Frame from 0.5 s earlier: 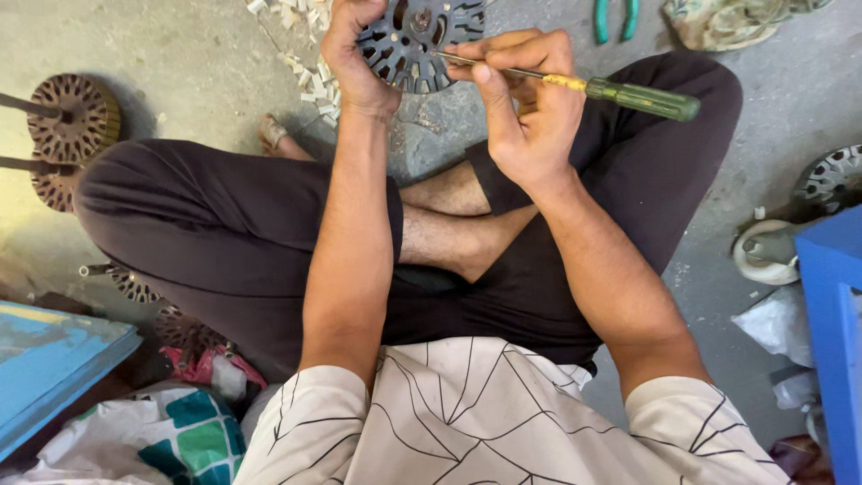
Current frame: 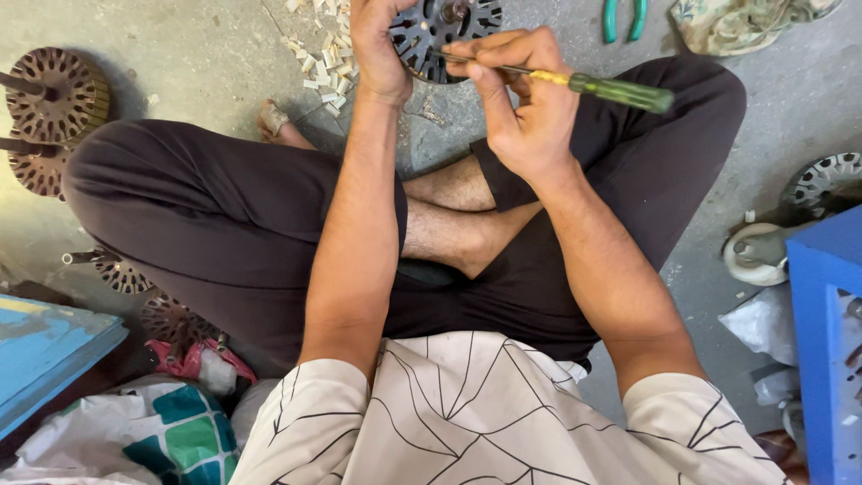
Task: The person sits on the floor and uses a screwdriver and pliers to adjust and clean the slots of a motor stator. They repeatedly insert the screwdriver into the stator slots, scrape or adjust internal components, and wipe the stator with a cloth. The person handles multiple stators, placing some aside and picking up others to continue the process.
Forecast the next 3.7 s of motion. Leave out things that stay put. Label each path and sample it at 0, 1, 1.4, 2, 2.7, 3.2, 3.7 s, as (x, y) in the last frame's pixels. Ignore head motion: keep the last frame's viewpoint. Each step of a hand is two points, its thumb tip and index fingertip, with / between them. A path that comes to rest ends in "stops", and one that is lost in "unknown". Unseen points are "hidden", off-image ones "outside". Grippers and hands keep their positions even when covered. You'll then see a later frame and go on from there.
dark gray slotted motor stator: (446, 23) (425, 8) (428, 18) (435, 13) (438, 8) (448, 16) (454, 19)
green-handled screwdriver: (568, 81) (472, 101) (516, 48) (455, 124) (554, 24) (551, 26) (627, 6)
right hand: (474, 64)/(489, 56) (450, 64)/(455, 63) (456, 46)/(463, 41) (447, 87)/(448, 65) (470, 39)/(473, 43) (471, 41)/(473, 45) (529, 2)/outside

